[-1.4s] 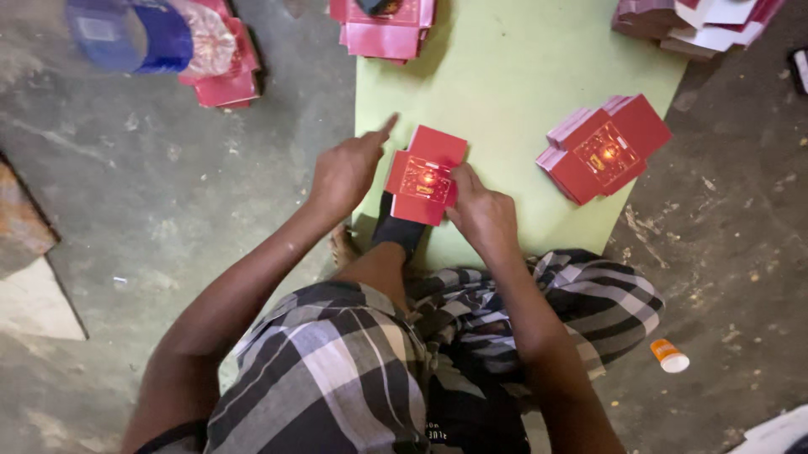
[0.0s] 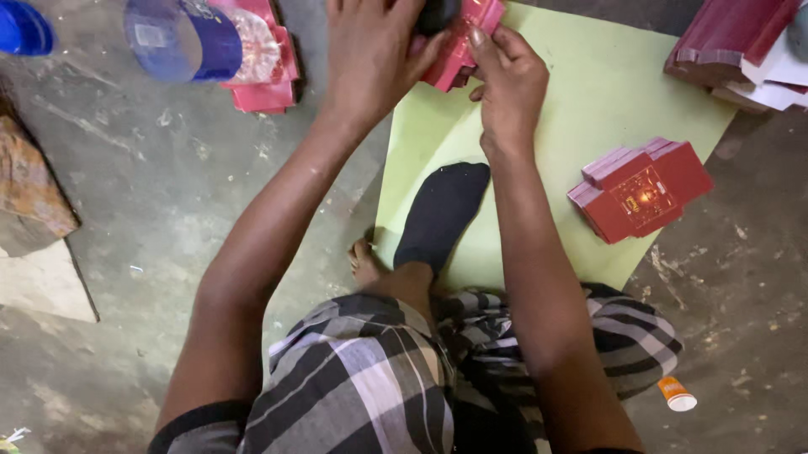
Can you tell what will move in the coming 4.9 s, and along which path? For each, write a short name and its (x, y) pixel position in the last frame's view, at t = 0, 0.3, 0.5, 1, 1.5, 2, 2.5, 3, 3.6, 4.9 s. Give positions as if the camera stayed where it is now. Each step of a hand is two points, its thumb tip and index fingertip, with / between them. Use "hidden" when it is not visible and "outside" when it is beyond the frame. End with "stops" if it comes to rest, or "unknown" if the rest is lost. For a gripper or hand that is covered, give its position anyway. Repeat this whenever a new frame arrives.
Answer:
thin stack of red box blanks: (462, 38) (464, 43) (448, 56) stops
thick stack of red box blanks: (641, 192) (641, 192) (641, 192) (641, 192) (641, 192) (641, 192) (641, 192) (628, 196) (614, 201) (535, 177)
right hand: (476, 34)/(475, 26) (491, 39)/(497, 29) (531, 158)/(518, 154) (498, 213)/(499, 209) (487, 220)/(487, 217) (487, 220)/(486, 214) (520, 227)/(520, 222) (611, 210)/(630, 204) (595, 215)/(631, 188) (502, 187)/(586, 136)

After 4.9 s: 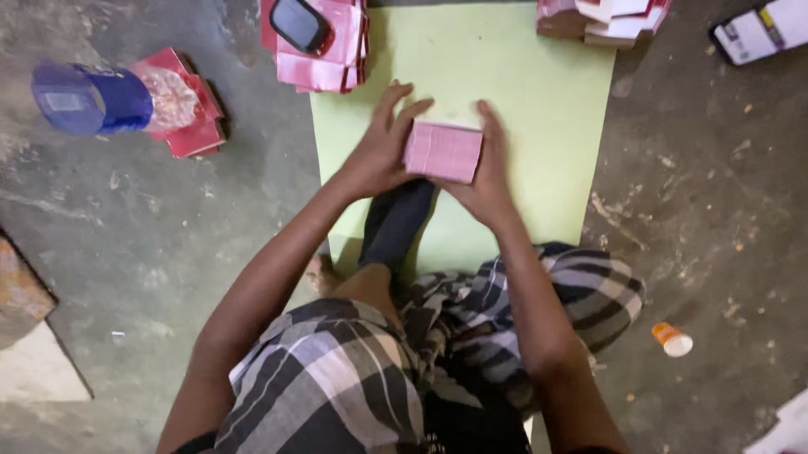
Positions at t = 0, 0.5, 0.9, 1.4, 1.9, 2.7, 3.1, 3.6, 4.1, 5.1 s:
thick stack of red box blanks: (444, 150) (446, 132) (442, 146) (449, 148) (449, 147) (446, 149) (444, 154) (444, 148) (445, 151) (438, 146)
left hand: (425, 166)/(424, 102) (428, 160)/(412, 96) (428, 149)/(405, 97) (416, 150)/(442, 125) (414, 148)/(438, 129) (432, 167)/(429, 147) (439, 168)/(423, 161) (429, 190)/(443, 165) (429, 187)/(442, 166) (393, 154)/(384, 115)
right hand: (432, 172)/(485, 104) (458, 165)/(482, 121) (458, 161)/(462, 147) (467, 179)/(471, 144) (467, 179)/(477, 146) (436, 216)/(445, 214) (469, 189)/(446, 204) (446, 197)/(450, 212) (434, 200)/(442, 213) (435, 211)/(431, 205)

